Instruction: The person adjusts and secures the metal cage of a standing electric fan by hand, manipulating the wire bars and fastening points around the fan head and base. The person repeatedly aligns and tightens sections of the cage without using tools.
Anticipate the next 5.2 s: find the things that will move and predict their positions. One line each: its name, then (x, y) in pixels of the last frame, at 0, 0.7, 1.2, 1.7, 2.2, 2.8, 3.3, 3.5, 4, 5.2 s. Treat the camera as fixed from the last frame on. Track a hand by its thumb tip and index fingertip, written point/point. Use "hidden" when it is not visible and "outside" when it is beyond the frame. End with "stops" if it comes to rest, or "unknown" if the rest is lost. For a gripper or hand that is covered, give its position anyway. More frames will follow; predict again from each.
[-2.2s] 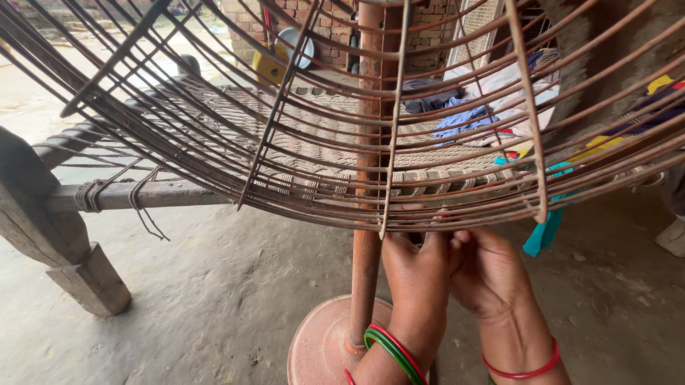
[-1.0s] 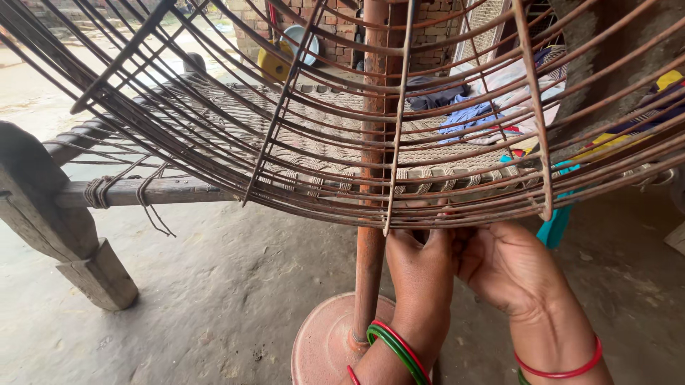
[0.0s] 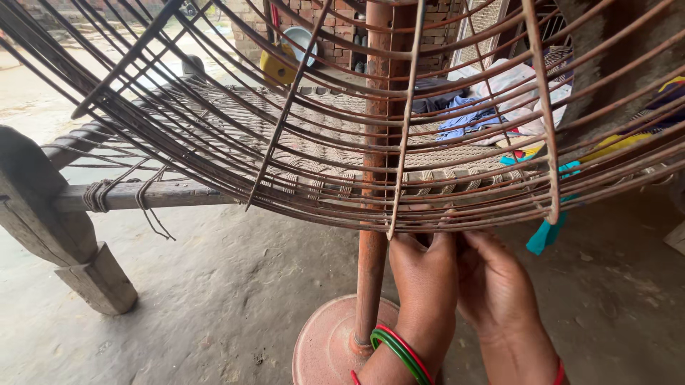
standing fan with rusty wire cage: (383, 109) (385, 111) (382, 108) (383, 104) (380, 108) (380, 108) (389, 117) (391, 117) (397, 91) (260, 64)
left hand: (449, 217)/(437, 207) (452, 217)/(448, 209) (450, 219)/(442, 206) (451, 216)/(441, 202) (450, 219)/(435, 203) (447, 218)/(435, 203) (454, 215)/(445, 205) (456, 214)/(446, 199) (451, 226)/(441, 212) (161, 189)/(179, 161)
right hand: (475, 229)/(458, 210) (469, 218)/(461, 198) (468, 220)/(455, 206) (474, 240)/(464, 196) (464, 228)/(448, 204) (459, 246)/(449, 202) (470, 237)/(459, 201) (477, 220)/(466, 193) (475, 238)/(470, 195) (245, 271)/(248, 233)

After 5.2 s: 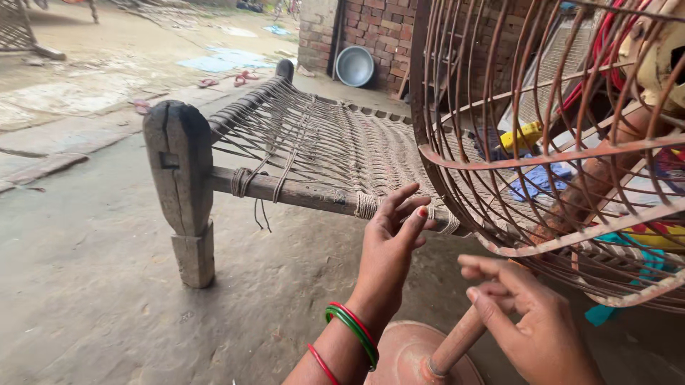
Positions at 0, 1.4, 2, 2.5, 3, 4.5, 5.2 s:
standing fan with rusty wire cage: (567, 134) (543, 128) (551, 126) (561, 126) (655, 37) (565, 298) (565, 298)
left hand: (420, 211)/(417, 186) (424, 199)/(437, 189) (424, 187)/(436, 188) (427, 190)/(437, 194) (422, 196)/(427, 191) (317, 236)/(325, 230) outside
right hand: (475, 295)/(472, 260) (423, 259)/(436, 194) (421, 261)/(432, 191) (425, 265)/(432, 194) (441, 245)/(439, 201) (358, 277)/(357, 265) outside

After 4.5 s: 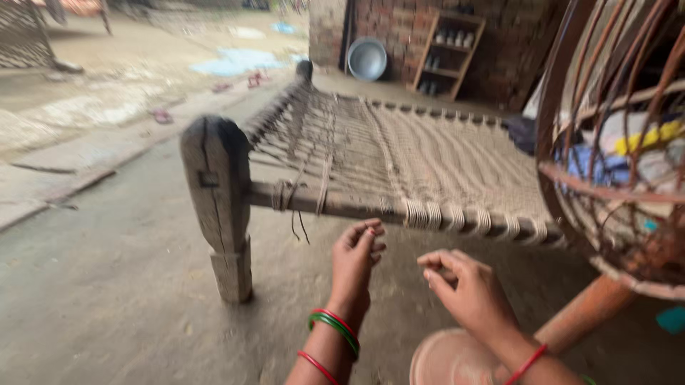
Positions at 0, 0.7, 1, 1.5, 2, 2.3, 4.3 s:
left hand: (372, 230)/(378, 222) outside outside outside outside outside outside
right hand: (427, 273)/(424, 260) outside outside outside outside outside unknown

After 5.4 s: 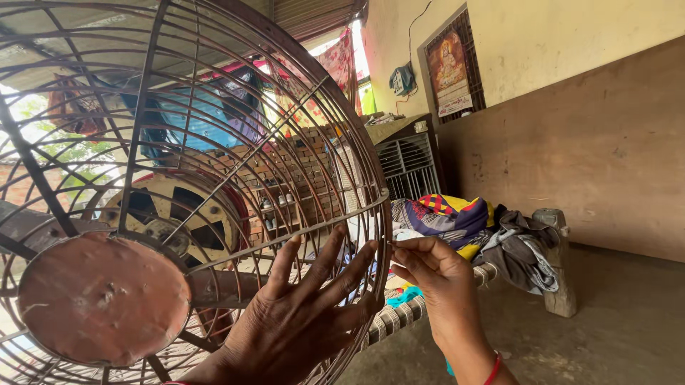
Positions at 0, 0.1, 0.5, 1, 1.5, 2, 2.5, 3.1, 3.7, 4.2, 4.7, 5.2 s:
standing fan with rusty wire cage: (182, 214) (182, 214) (174, 209) (159, 235) (207, 232) (214, 221) (183, 204) (179, 200) (162, 194) (128, 207) (48, 199) (106, 236)
small metal screw: (392, 245) (391, 245) (395, 240) (327, 103) (283, 101) (308, 75) (316, 70) (307, 69) (310, 81) (271, 52) (66, 165) outside
left hand: (354, 329)/(372, 293) (355, 332)/(374, 292) (352, 322)/(370, 285) (214, 102)/(239, 71) (260, 85)/(259, 72) (267, 67)/(272, 49) (234, 141)/(236, 34) (203, 139)/(221, 42) (191, 138)/(206, 48) (207, 124)/(204, 12) outside outside
right hand: (404, 251)/(399, 248) (403, 250)/(398, 248) (404, 250)/(402, 244) (342, 115)/(342, 108) (298, 107)/(297, 100) (318, 84)/(316, 80) (327, 68)/(329, 66) (317, 70)/(315, 68) (316, 78)/(312, 89) (282, 58)/(284, 49) (59, 205)/(42, 184) outside

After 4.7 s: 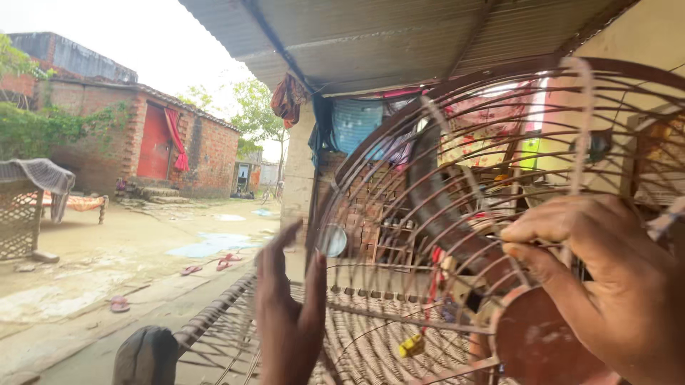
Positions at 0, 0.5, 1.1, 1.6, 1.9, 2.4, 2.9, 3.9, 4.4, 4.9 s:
standing fan with rusty wire cage: (514, 246) (461, 265) (424, 261) (415, 267) (409, 265) (396, 275) (338, 309) stops
small metal screw: (517, 216) (311, 243) (309, 224) hidden hidden hidden hidden hidden hidden hidden
left hand: (320, 262)/(298, 230) (314, 292)/(317, 273) (310, 235)/(319, 224) (311, 234)/(320, 224) (311, 233)/(321, 224) (305, 238)/(315, 227) (209, 330)/(222, 311) outside outside outside
right hand: (518, 254)/(522, 234) (327, 254)/(328, 241) (312, 224)/(318, 217) (315, 211)/(321, 212) (321, 227)/(329, 205) (311, 218)/(319, 209) (223, 363)/(237, 337) outside outside outside

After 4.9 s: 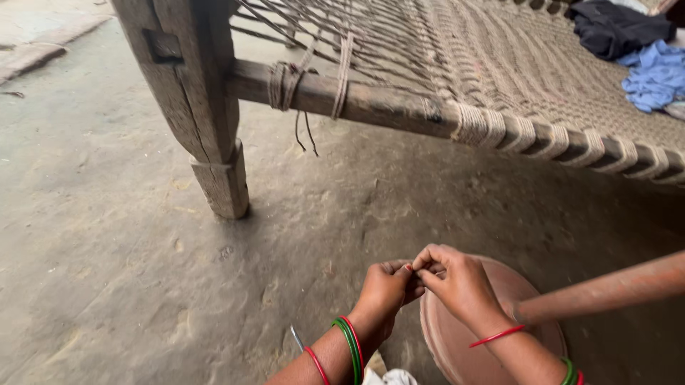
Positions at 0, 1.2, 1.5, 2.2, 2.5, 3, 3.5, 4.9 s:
left hand: (409, 263)/(422, 265) (350, 349)/(358, 346) (396, 334)/(398, 329) (445, 347)/(447, 344) (457, 339)/(457, 336) (628, 334)/(622, 326) outside outside
right hand: (421, 270)/(418, 265) (440, 357)/(435, 350) (462, 363)/(458, 357) (472, 361)/(473, 356) (481, 346)/(481, 342) (647, 366)/(663, 346) unknown

